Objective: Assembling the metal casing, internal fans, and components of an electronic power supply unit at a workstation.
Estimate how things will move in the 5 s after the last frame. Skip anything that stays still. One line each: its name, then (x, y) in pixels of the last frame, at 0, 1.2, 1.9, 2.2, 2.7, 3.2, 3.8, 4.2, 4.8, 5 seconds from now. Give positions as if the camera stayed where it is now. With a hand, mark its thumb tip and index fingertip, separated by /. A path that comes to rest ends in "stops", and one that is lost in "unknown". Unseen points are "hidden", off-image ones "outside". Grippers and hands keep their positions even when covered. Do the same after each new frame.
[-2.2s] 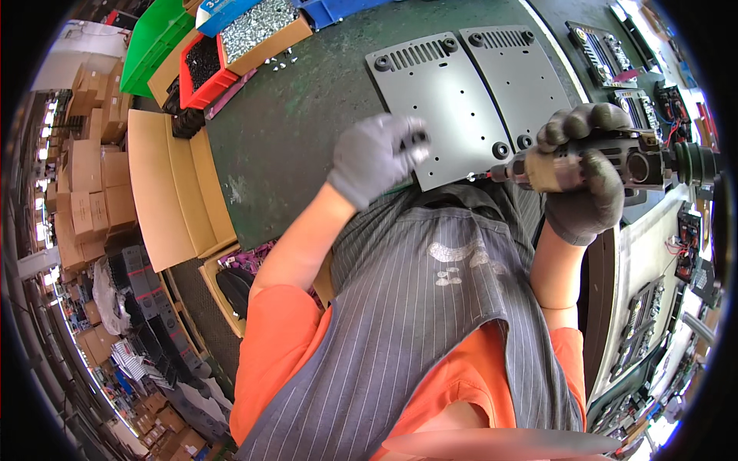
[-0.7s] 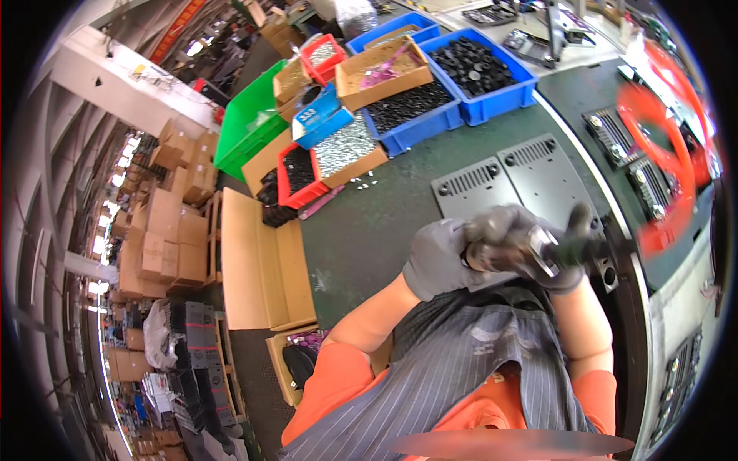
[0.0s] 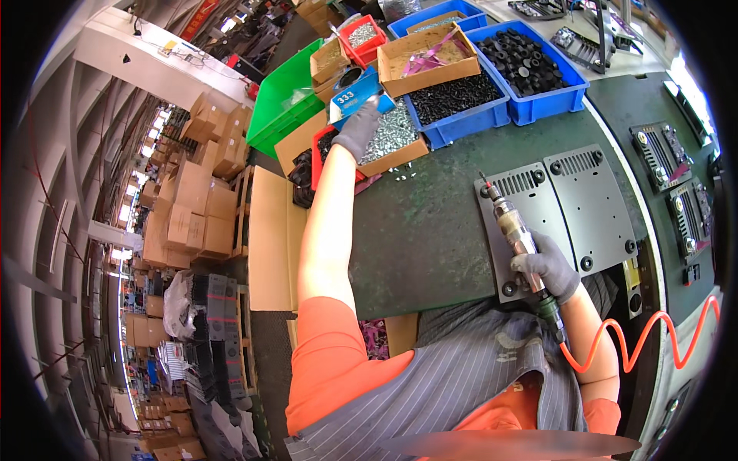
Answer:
pneumatic screwdriver: (519, 240) (522, 245) (519, 250) (536, 265) (590, 344) (588, 348) (586, 350) (583, 346) (586, 344) (589, 347)
left hand: (376, 107)/(373, 98) (345, 166)/(339, 162) (297, 151)/(301, 143) (402, 187)/(410, 173) (550, 238)/(560, 233) (579, 250)/(578, 264) (524, 212)/(535, 196) (515, 209)/(529, 203) (527, 210)/(539, 205) (526, 212)/(539, 207)
right hand: (515, 267)/(511, 244) (516, 266)/(513, 245) (509, 265)/(506, 248) (532, 301)/(523, 265) (581, 388)/(583, 335) (577, 386)/(580, 338) (575, 381)/(580, 347) (572, 377)/(579, 341) (574, 370)/(584, 335) (576, 377)/(585, 338)

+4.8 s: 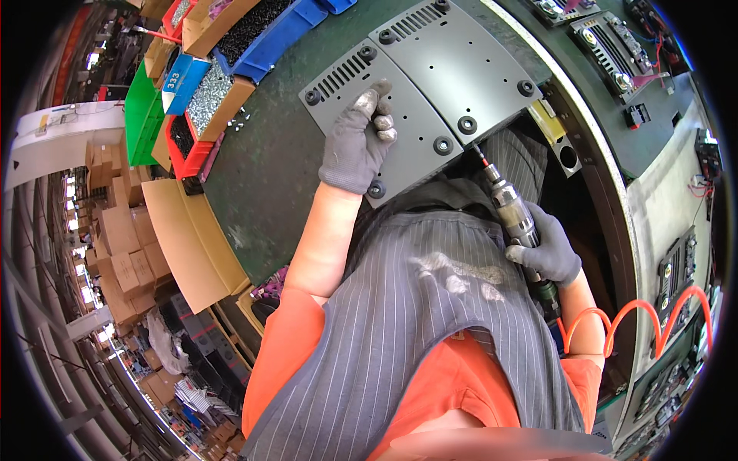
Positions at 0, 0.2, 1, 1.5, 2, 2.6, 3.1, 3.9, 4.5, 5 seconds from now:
pneumatic screwdriver: (517, 221) (528, 232) (394, 234) (401, 256) (401, 331) (368, 206) (304, 192) (617, 190) (627, 157) (627, 157)
gray L-shaped metal casing: (404, 129) (404, 129) (404, 129) (404, 129) (369, 128) (350, 83) (346, 81) (339, 117) (341, 112) (238, 113)
gray L-shaped metal casing: (459, 69) (459, 69) (459, 69) (459, 69) (459, 69) (459, 69) (459, 69) (459, 69) (454, 71) (340, 59)
left hand: (364, 95)/(381, 84) (361, 98)/(380, 86) (353, 117)/(373, 127) (384, 216)/(391, 210) (363, 206)/(339, 196) (360, 132)/(338, 114) (358, 129)/(338, 107) (294, 161)/(292, 148) (330, 213)/(322, 195) (299, 196)/(267, 176)
right hand: (511, 256)/(511, 210) (515, 265)/(514, 214) (449, 266)/(436, 202) (459, 286)/(428, 227) (515, 272)/(490, 196) (473, 266)/(458, 200) (467, 254)/(459, 193) (596, 172)/(586, 185) (487, 161)/(478, 159) (518, 186)/(518, 115)

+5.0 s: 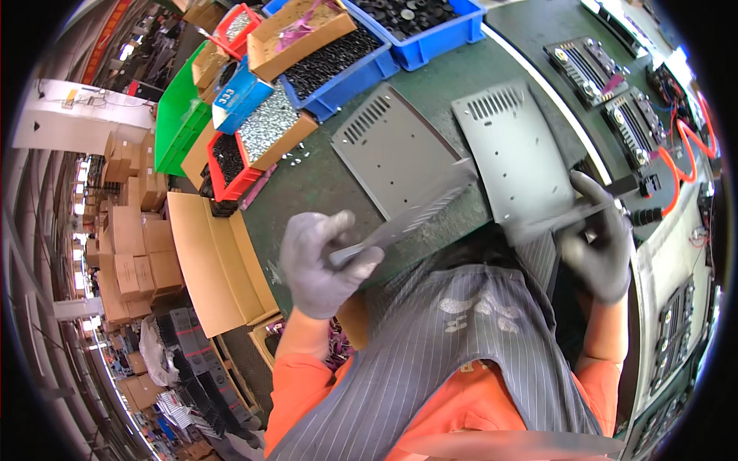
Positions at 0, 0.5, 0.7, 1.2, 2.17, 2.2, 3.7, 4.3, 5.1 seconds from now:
gray L-shaped metal casing: (398, 173) (424, 166) (429, 158) (411, 148) stops
gray L-shaped metal casing: (519, 167) (505, 124) (508, 116) (498, 108) stops
red rocker switch: hidden hidden hidden hidden (587, 127) (585, 126) (587, 107) stops
red rocker switch: hidden hidden hidden hidden hidden hidden hidden (531, 189) (489, 169)
left hand: (377, 247)/(349, 224) (419, 239)/(421, 221) (422, 233)/(418, 214) (453, 269)/(455, 261) (554, 211)/(578, 196) (563, 189)/(578, 171) (616, 77)/(581, 63) (500, 280)/(524, 247) (492, 209)/(448, 184)
right hand: (564, 255)/(568, 197) (562, 158)/(563, 135) (586, 150)/(591, 121) (637, 189)/(653, 170) (600, 148)/(603, 118) (600, 145)/(602, 117) (593, 116)/(605, 67) (526, 204)/(537, 150) (507, 185)/(497, 166)

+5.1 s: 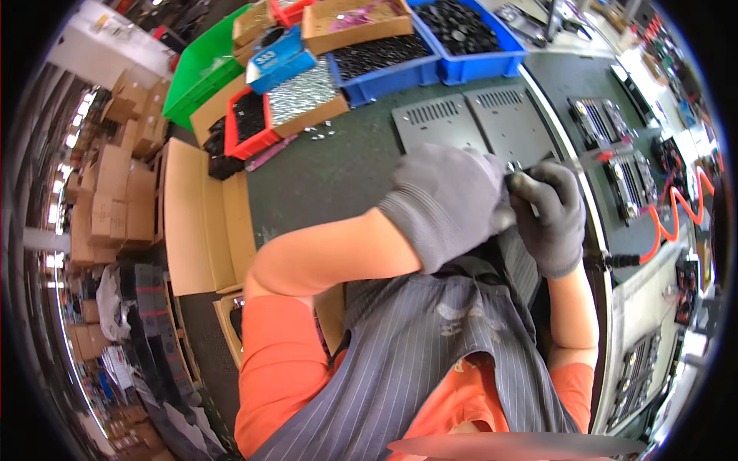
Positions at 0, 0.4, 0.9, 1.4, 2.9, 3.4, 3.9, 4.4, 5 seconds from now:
pneumatic screwdriver: (605, 262) (605, 262) (605, 262) (605, 262) (605, 262) (589, 270) (587, 279) (589, 285) (593, 283)
black cooling fan: hidden hidden hidden hidden (453, 180) (475, 166) stops
black cooling fan: hidden hidden hidden hidden (462, 145) (535, 140) stops
left hand: (508, 213)/(475, 184) (509, 190)/(494, 180) (317, 132)/(309, 139) (247, 155)/(234, 164) (444, 143)/(429, 132) (478, 100)/(467, 75) (397, 69)/(387, 58) (387, 68)/(382, 63) (349, 42)/(360, 38)
right hand: (520, 199)/(519, 178) (527, 188)/(557, 150) (544, 182)/(563, 164) (579, 178)/(582, 184) (641, 246)/(641, 219) (624, 269)/(612, 254) (595, 259)/(594, 263) (586, 283)/(588, 261) (596, 286)/(584, 270)

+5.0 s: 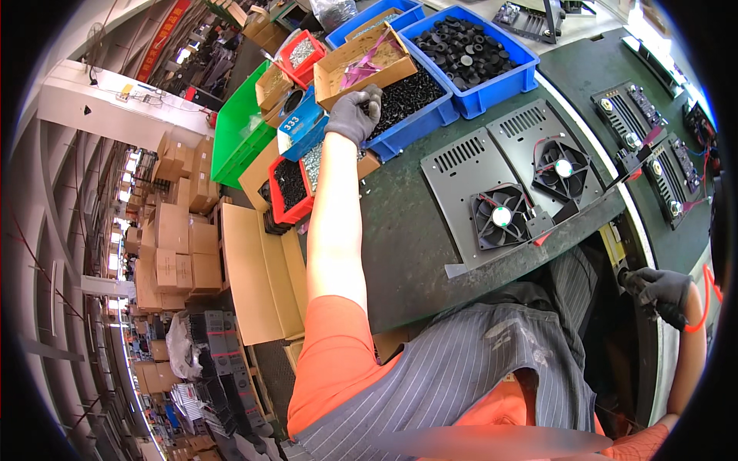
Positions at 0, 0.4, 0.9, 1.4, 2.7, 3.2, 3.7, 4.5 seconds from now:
pneumatic screwdriver: (646, 294) (622, 304) (567, 326) (564, 342) (630, 306) (645, 289) (655, 302) (641, 292)
black cooling fan: (562, 168) (562, 168) (562, 168) (562, 168) (563, 158) (586, 204) (598, 201) (581, 202)
left hand: (364, 93)/(374, 86) (369, 166)/(381, 154) (489, 270)/(509, 272) (538, 260)/(552, 268) (539, 168)/(539, 162) (586, 197)/(576, 202) (603, 187)/(596, 198) (534, 147)/(548, 153)
right hand: (645, 302)/(634, 285) (625, 360)/(627, 306) (564, 367)/(559, 324) (563, 384)/(560, 342) (621, 344)/(621, 305) (635, 321)/(636, 283) (644, 325)/(643, 287) (635, 337)/(629, 286)

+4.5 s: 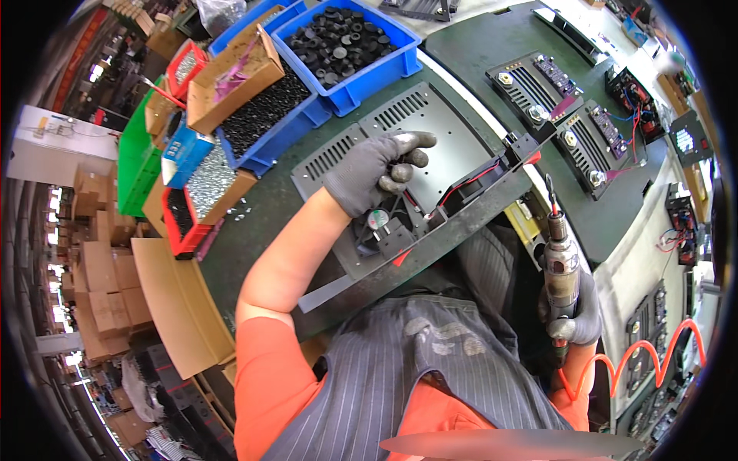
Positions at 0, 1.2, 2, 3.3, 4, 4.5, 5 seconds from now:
pneumatic screwdriver: (560, 274) (494, 282) (532, 307) (508, 293) (473, 305) (498, 331) (486, 332)
left hand: (410, 139)/(428, 141) (420, 148)/(442, 157) (425, 179)/(429, 168) (421, 188)/(428, 169) (343, 302)/(356, 294) (422, 248)/(442, 241) (435, 255)/(445, 257)
right hand: (554, 331)/(544, 270) (489, 347)/(472, 266) (528, 355)/(516, 287) (508, 332)/(493, 286) (465, 333)/(466, 303) (496, 373)/(484, 322) (484, 373)/(475, 325)

